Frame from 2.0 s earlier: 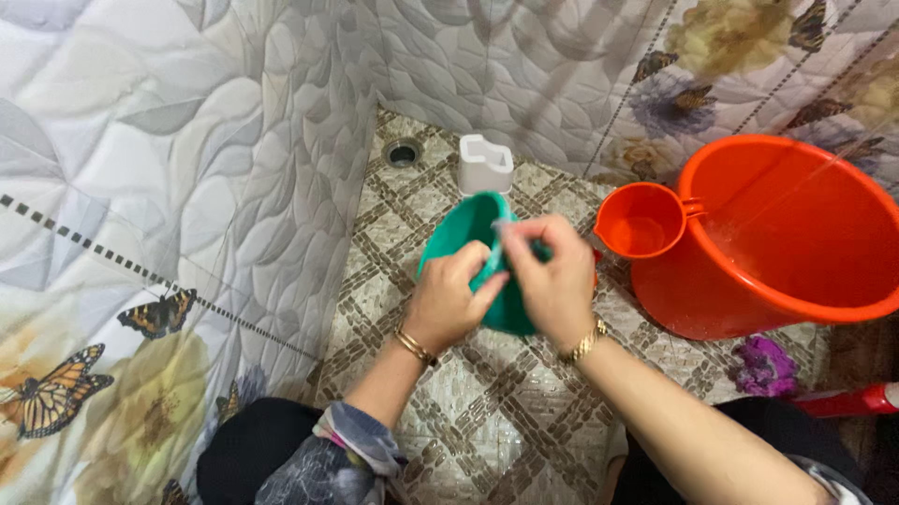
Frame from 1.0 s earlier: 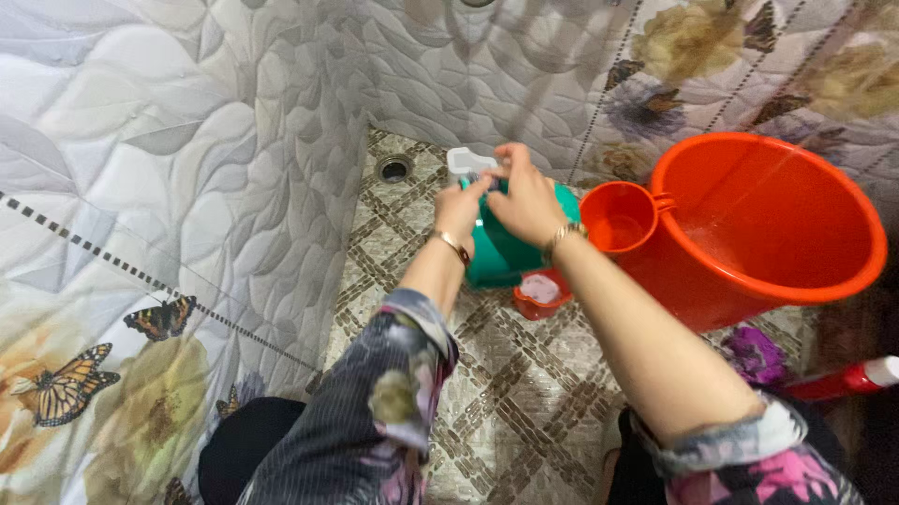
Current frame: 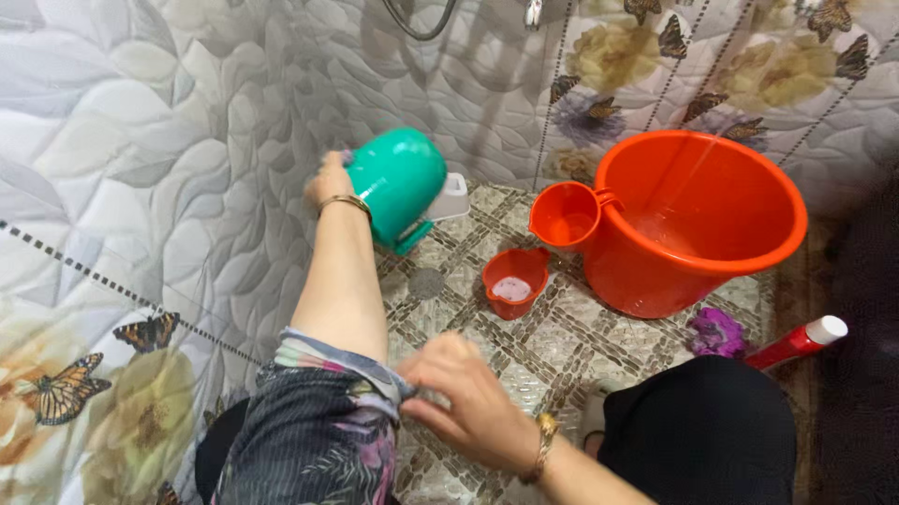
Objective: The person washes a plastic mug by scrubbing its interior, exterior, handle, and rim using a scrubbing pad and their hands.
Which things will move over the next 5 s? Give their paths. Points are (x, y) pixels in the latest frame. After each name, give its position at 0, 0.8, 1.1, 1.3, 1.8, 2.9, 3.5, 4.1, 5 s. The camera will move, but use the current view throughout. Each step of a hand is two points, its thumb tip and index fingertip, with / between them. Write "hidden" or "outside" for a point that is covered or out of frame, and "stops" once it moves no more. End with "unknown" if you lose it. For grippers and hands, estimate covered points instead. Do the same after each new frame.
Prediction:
teal plastic mug: (396, 185) (455, 212) (458, 211) (466, 209) (449, 211) (419, 205) (421, 201) (423, 194) (444, 188)
small grey scrubbing pad: (344, 156) (427, 155) (462, 154) (486, 154) (462, 145) (434, 195) (435, 159) (431, 179) (424, 214)
left hand: (346, 158)/(347, 178) (433, 201)/(439, 186) (413, 178)/(433, 183) (461, 221)/(444, 215) (464, 232)/(452, 220) (442, 222)/(432, 215) (450, 222)/(443, 208) (445, 224)/(438, 205) (437, 229)/(437, 194)
right hand: (410, 416)/(418, 400) (432, 217)/(417, 182) (427, 219)/(416, 200) (474, 161)/(474, 145) (456, 150)/(456, 148) (434, 195)/(430, 187) (439, 168)/(435, 164) (447, 145)/(443, 146) (423, 217)/(423, 199)

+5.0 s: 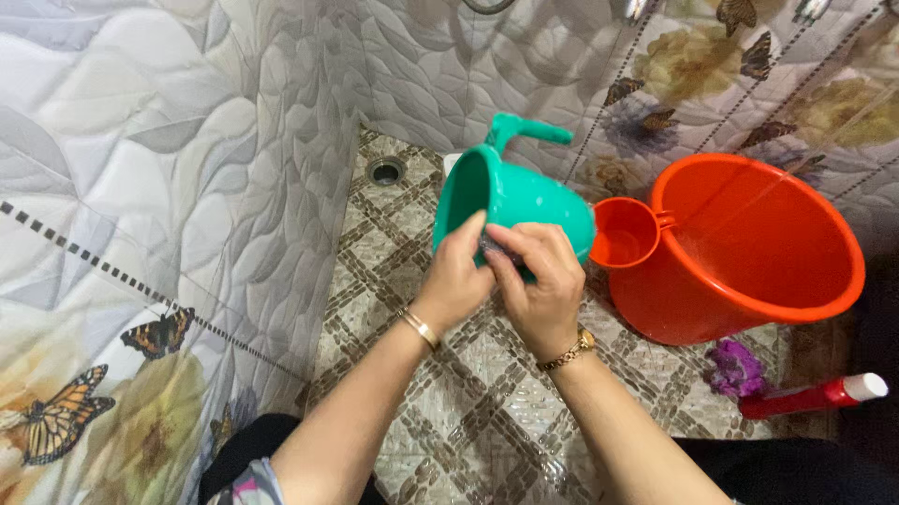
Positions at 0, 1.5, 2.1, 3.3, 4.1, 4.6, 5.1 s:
teal plastic mug: (513, 210) (490, 157) (489, 154) (496, 185) (505, 178) (509, 158) (513, 161)
small grey scrubbing pad: (496, 248) (468, 254) (457, 246) (469, 140) hidden hidden (458, 182)
left hand: (496, 259)/(502, 217) (382, 185)/(424, 159) (388, 168)/(424, 156) (449, 190)/(477, 186) (447, 184)/(469, 194) (418, 166)/(460, 167) (424, 170)/(464, 169)
right hand: (493, 251)/(497, 230) (474, 261)/(473, 253) (464, 253)/(467, 244) (462, 132)/(461, 128) (472, 172)/(477, 179) (455, 217)/(457, 213) (452, 176)/(454, 174)

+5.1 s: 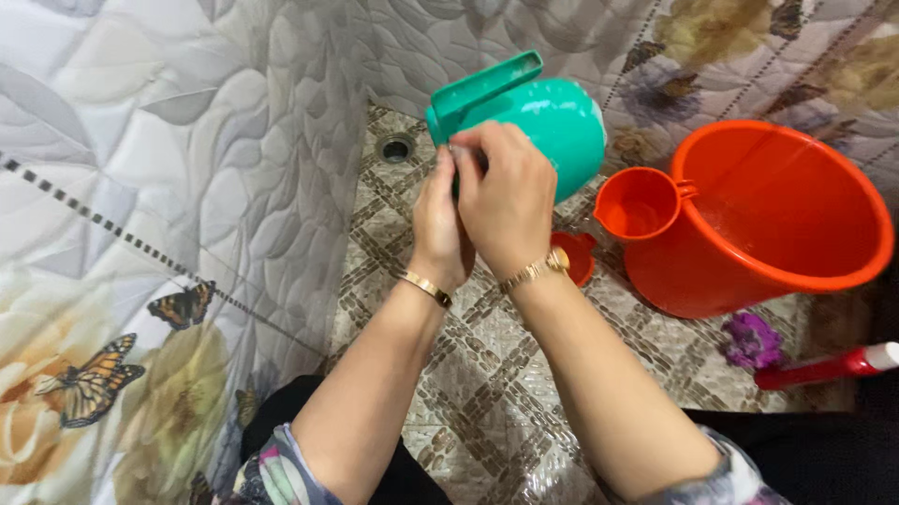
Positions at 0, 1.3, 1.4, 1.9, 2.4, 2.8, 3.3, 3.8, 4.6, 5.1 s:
teal plastic mug: (523, 135) (458, 119) (467, 143) (485, 124) (479, 104) (481, 120) (480, 110) (482, 110) (478, 158) (490, 172)
small grey scrubbing pad: (468, 156) (483, 186) (476, 200) (447, 220) (439, 212) (478, 227) (454, 205) (448, 220) (518, 174) (510, 174)
left hand: (434, 147)/(473, 145) (454, 167)/(471, 153) (443, 169)/(469, 168) (386, 149)/(431, 128) (369, 140)/(425, 110) (365, 121)/(431, 95) (394, 140)/(440, 123) (403, 145)/(449, 129) (431, 153)/(468, 138) (451, 167)/(488, 155)
right hand: (462, 150)/(464, 148) (468, 178)/(470, 175) (458, 192)/(458, 187) (451, 209)/(451, 206) (452, 213)/(452, 211) (488, 231)/(479, 224) (468, 217)/(468, 212) (456, 215)/(456, 212) (518, 169)/(522, 163) (506, 165)/(513, 162)

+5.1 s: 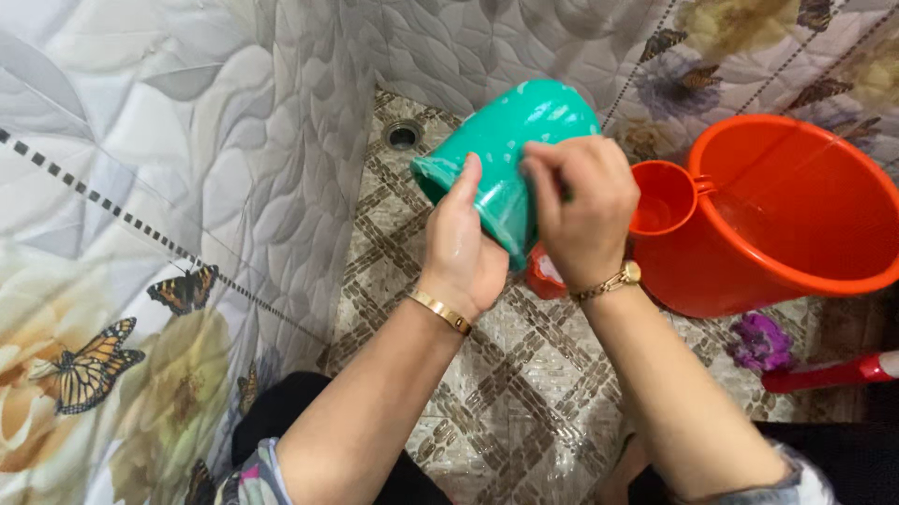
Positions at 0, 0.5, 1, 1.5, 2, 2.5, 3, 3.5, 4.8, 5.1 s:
teal plastic mug: (506, 163) (524, 145) (526, 172) (502, 189) (500, 193) (482, 178) (490, 163) (477, 174) stops
small grey scrubbing pad: (530, 166) (498, 207) (578, 150) (546, 164) (581, 147) (523, 188) (495, 203) (547, 137) hidden hidden
left hand: (464, 156)/(503, 144) (475, 164)/(498, 149) (497, 182)/(516, 171) (513, 218)/(517, 197) (519, 240)/(518, 179) (521, 260)/(528, 220) (535, 259)/(536, 209) (514, 253)/(520, 216) (524, 236)/(529, 197) (525, 239)/(523, 193)
right hand: (525, 156)/(534, 153) (500, 226)/(504, 214) (584, 148)/(586, 145) (554, 191)/(558, 175) (592, 155)/(587, 150) (544, 199)/(529, 188) (509, 238)/(502, 220) (558, 153)/(548, 137) (506, 195)/(494, 158) (513, 199)/(498, 163)

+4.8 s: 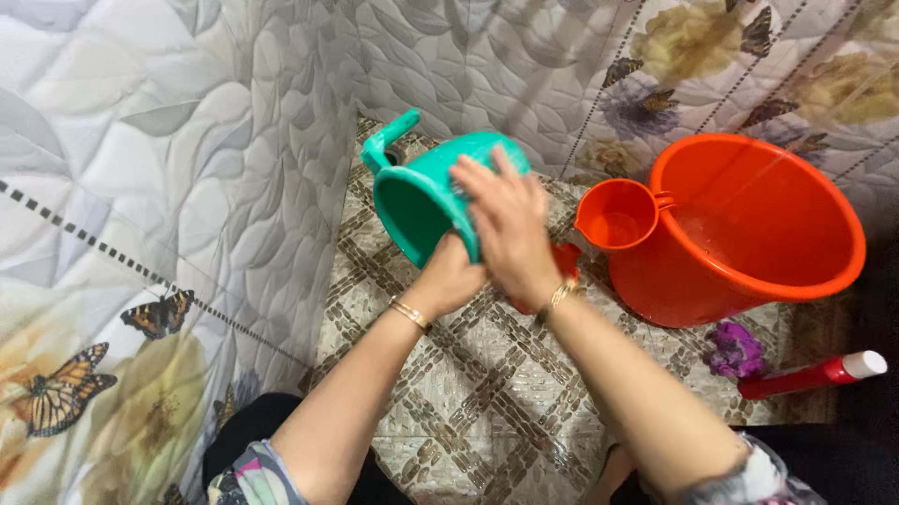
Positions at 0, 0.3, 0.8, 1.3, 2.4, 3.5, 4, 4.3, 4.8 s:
teal plastic mug: (449, 196) (449, 198) (471, 211) (470, 210) (463, 203) (454, 212) (463, 217) (457, 213) (454, 205)
small grey scrubbing pad: hidden hidden (533, 170) (544, 181) (509, 143) hidden hidden hidden hidden
left hand: (498, 252)/(502, 214) (499, 254)/(496, 211) (505, 271)/(507, 242) (491, 207)/(500, 191) (486, 191)/(505, 187) (474, 202)/(493, 196) (482, 208)/(500, 207) (481, 199)/(499, 204) (492, 197)/(507, 212)
right hand: (477, 213)/(465, 178) (484, 216)/(469, 183) (529, 180)/(529, 153) (535, 180)/(542, 157) (517, 146)/(509, 122) (492, 201)/(482, 176) (508, 173)/(494, 151) (495, 186)/(479, 165) (508, 171)/(493, 148)

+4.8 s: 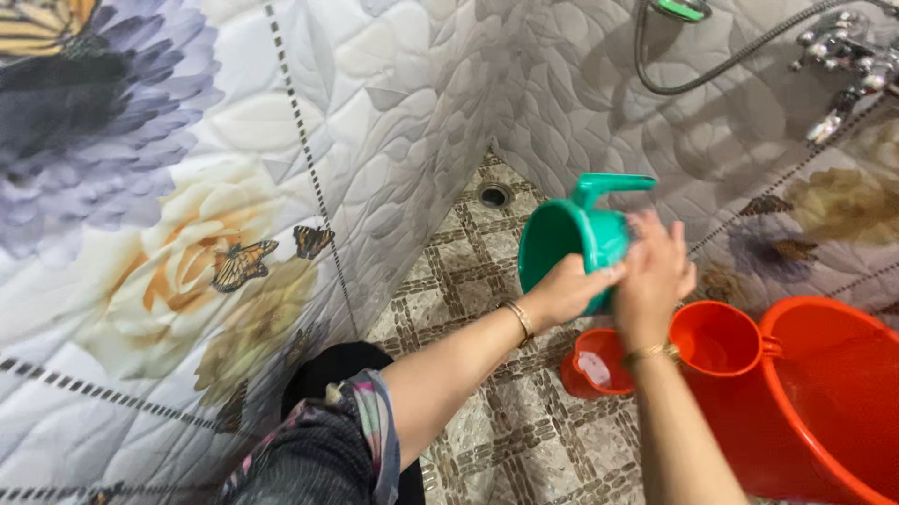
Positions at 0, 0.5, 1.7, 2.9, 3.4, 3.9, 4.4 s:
teal plastic mug: (576, 252) (552, 228) (588, 261) (601, 251) (616, 290) (618, 287) (602, 295)
left hand: (616, 261)/(621, 280) (575, 284)/(567, 286) (578, 274)/(593, 264) (601, 303)/(599, 280) (589, 230)/(581, 249) (579, 218)/(579, 258) (596, 239)/(584, 257)
right hand: (642, 246)/(635, 221) (647, 221)/(636, 198) (615, 274)/(614, 245) (620, 256)/(636, 218) (553, 291)/(603, 224) (550, 283)/(585, 229) (594, 269)/(625, 220)

